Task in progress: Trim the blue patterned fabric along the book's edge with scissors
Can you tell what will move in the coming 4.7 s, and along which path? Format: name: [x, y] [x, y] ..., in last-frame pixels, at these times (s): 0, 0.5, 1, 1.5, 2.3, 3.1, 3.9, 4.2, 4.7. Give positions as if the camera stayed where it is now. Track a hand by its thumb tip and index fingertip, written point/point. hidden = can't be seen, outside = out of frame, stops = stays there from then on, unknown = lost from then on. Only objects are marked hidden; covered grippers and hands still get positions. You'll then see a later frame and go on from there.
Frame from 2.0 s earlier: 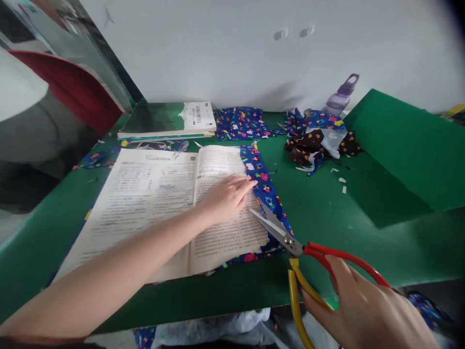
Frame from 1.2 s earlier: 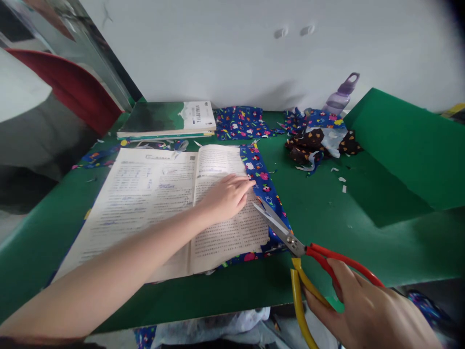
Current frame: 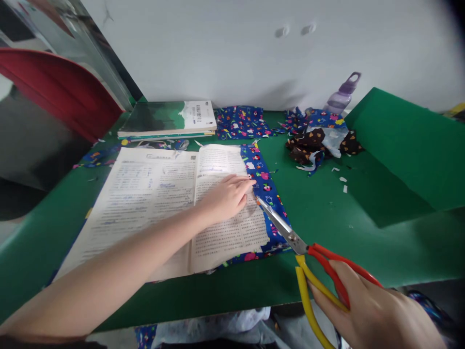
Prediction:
large scissors with red and yellow handles: [301, 248] [312, 228] [321, 216] [313, 210] [325, 211] [309, 243] [289, 234] stops
left hand: [245, 194]/[257, 183] [246, 195]/[256, 183] [247, 196]/[253, 198] [253, 212]/[258, 214] [248, 197]/[255, 198] [246, 193]/[257, 195] [250, 198]/[262, 202] [250, 198]/[263, 202] [249, 196]/[261, 197]
right hand: [320, 288]/[329, 267] [327, 261]/[326, 240] [330, 242]/[324, 228] [320, 236]/[318, 224] [344, 265]/[318, 232] [328, 287]/[336, 252] [299, 271]/[317, 248] [296, 266]/[312, 242] [298, 269]/[317, 248]

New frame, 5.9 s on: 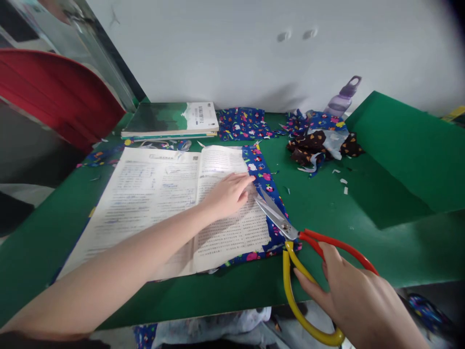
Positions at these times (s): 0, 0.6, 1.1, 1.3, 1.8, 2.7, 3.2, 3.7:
large scissors with red and yellow handles: [293, 235] [293, 235] [293, 234] [294, 233] [301, 221] [320, 207] [323, 205] [338, 199]
left hand: [247, 191]/[256, 179] [247, 191]/[256, 178] [247, 191]/[256, 178] [246, 192]/[256, 179] [247, 192]/[255, 179] [246, 193]/[256, 179] [246, 193]/[253, 188] [251, 205]/[256, 211]
right hand: [303, 270]/[318, 250] [304, 271]/[321, 257] [309, 269]/[319, 251] [311, 269]/[319, 252] [319, 244]/[314, 235] [322, 228]/[313, 222] [323, 227]/[312, 217] [331, 223]/[324, 221]

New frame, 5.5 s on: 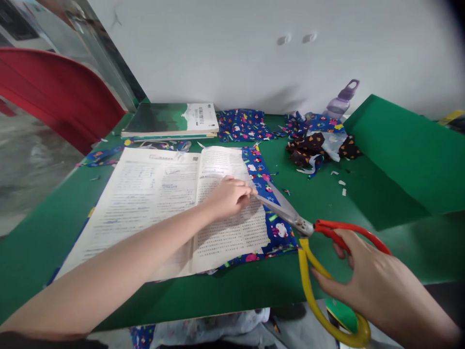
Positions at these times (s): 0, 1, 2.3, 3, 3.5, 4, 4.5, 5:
large scissors with red and yellow handles: [307, 229] [286, 223] [309, 218] [309, 237] [296, 230] [289, 223] stops
right hand: [319, 272]/[330, 249] [294, 256]/[313, 235] [314, 252]/[335, 241] [324, 277]/[333, 246] [311, 265]/[326, 247] [299, 256]/[318, 236] [294, 254]/[314, 242] [296, 252]/[315, 241]

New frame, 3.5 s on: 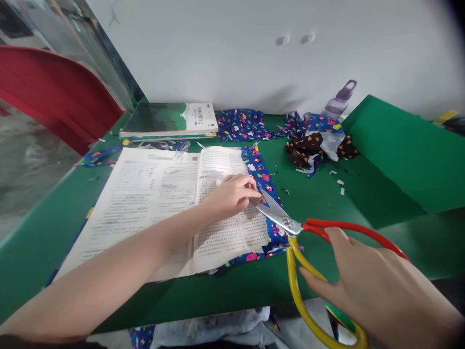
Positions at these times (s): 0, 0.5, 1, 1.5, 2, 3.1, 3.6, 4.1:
large scissors with red and yellow handles: [296, 229] [289, 222] [287, 220] [288, 221] stops
left hand: [247, 196]/[262, 199] [247, 195]/[262, 199] [246, 195]/[263, 198] [247, 194]/[263, 194] [245, 191]/[260, 188] [244, 189]/[255, 179] stops
right hand: [311, 263]/[326, 246] [299, 255]/[318, 235] [295, 252]/[314, 240] [296, 251]/[315, 240] [295, 251]/[312, 244] [295, 255]/[310, 239] [297, 255]/[311, 238] [299, 253]/[311, 238]

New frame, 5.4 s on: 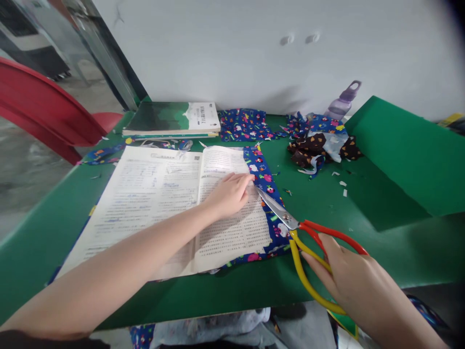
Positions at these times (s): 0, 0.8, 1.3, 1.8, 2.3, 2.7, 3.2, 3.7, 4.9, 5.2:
large scissors with red and yellow handles: [294, 225] [312, 185] [317, 167] [314, 167] [320, 165] [320, 166] [321, 167] [312, 183] [282, 206] [279, 202]
left hand: [246, 190]/[257, 179] [246, 192]/[257, 183] [244, 190]/[250, 184] [244, 190]/[251, 182] [244, 190]/[251, 173] [245, 189]/[250, 176] [246, 190]/[255, 174] [241, 189]/[254, 167] stops
right hand: [310, 253]/[318, 241] [324, 204]/[314, 200] [322, 184]/[306, 185] [320, 191]/[311, 190] [330, 184]/[319, 187] [347, 180]/[317, 190] [339, 185]/[318, 195] [316, 212]/[313, 203] [283, 235]/[302, 219] [280, 229]/[299, 219]

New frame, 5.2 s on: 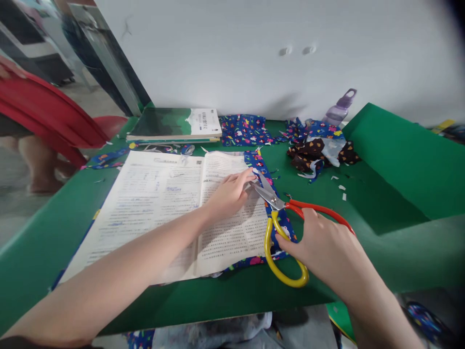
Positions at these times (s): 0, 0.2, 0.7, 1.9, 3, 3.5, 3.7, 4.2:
left hand: [242, 192]/[257, 169] [243, 192]/[257, 169] [243, 193]/[256, 170] [242, 192]/[252, 170] [241, 189]/[248, 167] [242, 190]/[248, 167] [242, 190]/[247, 167] [243, 193]/[252, 171]
right hand: [281, 232]/[299, 222] [280, 229]/[298, 220] [281, 227]/[298, 223] [287, 231]/[303, 231] [289, 233]/[302, 226] [290, 232]/[301, 226] [291, 231]/[302, 226] [293, 234]/[302, 231]

